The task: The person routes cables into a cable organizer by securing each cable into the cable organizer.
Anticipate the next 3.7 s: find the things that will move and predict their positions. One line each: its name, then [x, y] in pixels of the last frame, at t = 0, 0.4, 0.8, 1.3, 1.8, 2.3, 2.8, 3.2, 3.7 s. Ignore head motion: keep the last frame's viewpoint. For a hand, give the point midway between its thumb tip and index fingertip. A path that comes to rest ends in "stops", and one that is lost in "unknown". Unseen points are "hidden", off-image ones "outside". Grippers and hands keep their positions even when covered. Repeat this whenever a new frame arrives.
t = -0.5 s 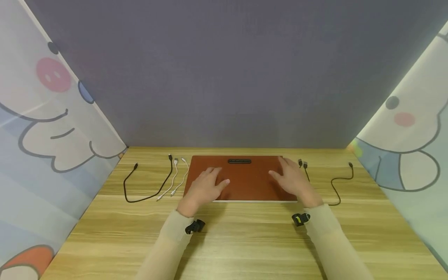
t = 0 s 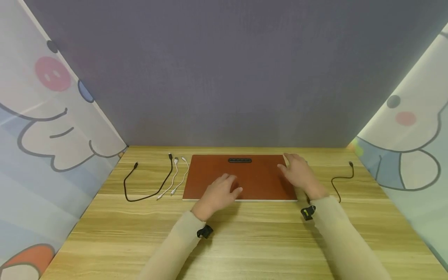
short black USB cable: [302, 179] [302, 179] [302, 179] [302, 179] [302, 179] [299, 183] [295, 178] [289, 168] [287, 165]
left hand: [240, 186] [250, 184] [256, 186] [268, 189] [276, 190] [282, 188] [291, 184] [296, 182] [299, 183]
right hand: [284, 160] [291, 159] [296, 157] [298, 158] [299, 163] [297, 158] [293, 153] [291, 149] [293, 144]

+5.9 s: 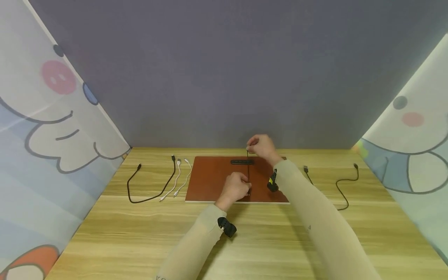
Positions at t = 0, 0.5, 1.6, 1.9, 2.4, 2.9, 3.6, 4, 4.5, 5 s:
long black USB cable: [347, 205] [347, 205] [347, 205] [347, 205] [347, 205] [347, 205] [347, 205] [347, 205] [326, 209] [317, 207]
left hand: [251, 185] [250, 186] [249, 196] [249, 197] [248, 196] [247, 195] [250, 199] [250, 199] [250, 197] [248, 195]
right hand: [247, 147] [245, 153] [245, 155] [246, 155] [245, 155] [253, 154] [290, 152] [310, 163] [314, 170] [294, 167]

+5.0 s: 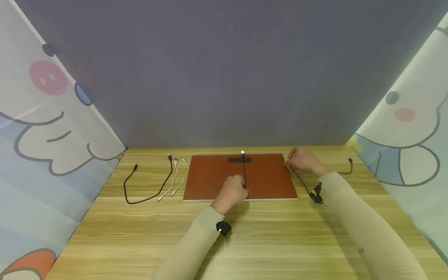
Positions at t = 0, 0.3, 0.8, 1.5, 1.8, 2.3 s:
long black USB cable: [317, 201] [318, 205] [307, 207] [292, 199] [283, 191] [277, 190]
left hand: [246, 192] [248, 191] [266, 192] [272, 190] [271, 185] [259, 183]
right hand: [290, 164] [282, 164] [266, 160] [256, 145] [254, 141] [253, 137]

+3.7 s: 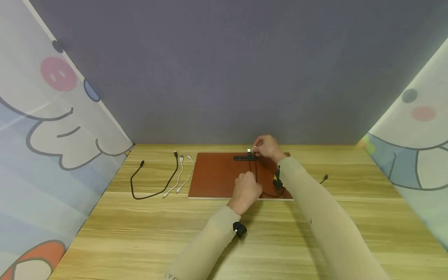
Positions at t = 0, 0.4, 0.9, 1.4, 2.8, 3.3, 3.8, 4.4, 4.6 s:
long black USB cable: [279, 196] [279, 197] [278, 197] [279, 198] [291, 180] stops
left hand: [257, 191] [257, 192] [258, 191] [258, 191] [230, 170] [199, 162] [189, 156] [189, 160] [192, 162]
right hand: [254, 149] [252, 151] [253, 151] [253, 149] [259, 175] [260, 184] stops

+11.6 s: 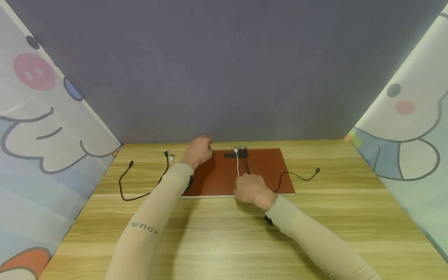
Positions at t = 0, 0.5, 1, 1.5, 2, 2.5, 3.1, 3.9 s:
white USB cable: [172, 160] [171, 168] [170, 175] [173, 176] [177, 178] [192, 182] [219, 176] [224, 165]
left hand: [208, 145] [178, 151] [172, 157] [175, 159] [184, 158] [202, 159] [224, 153] [222, 134]
right hand: [239, 196] [240, 197] [241, 196] [242, 197] [231, 187] [216, 185] [210, 191] [220, 191]

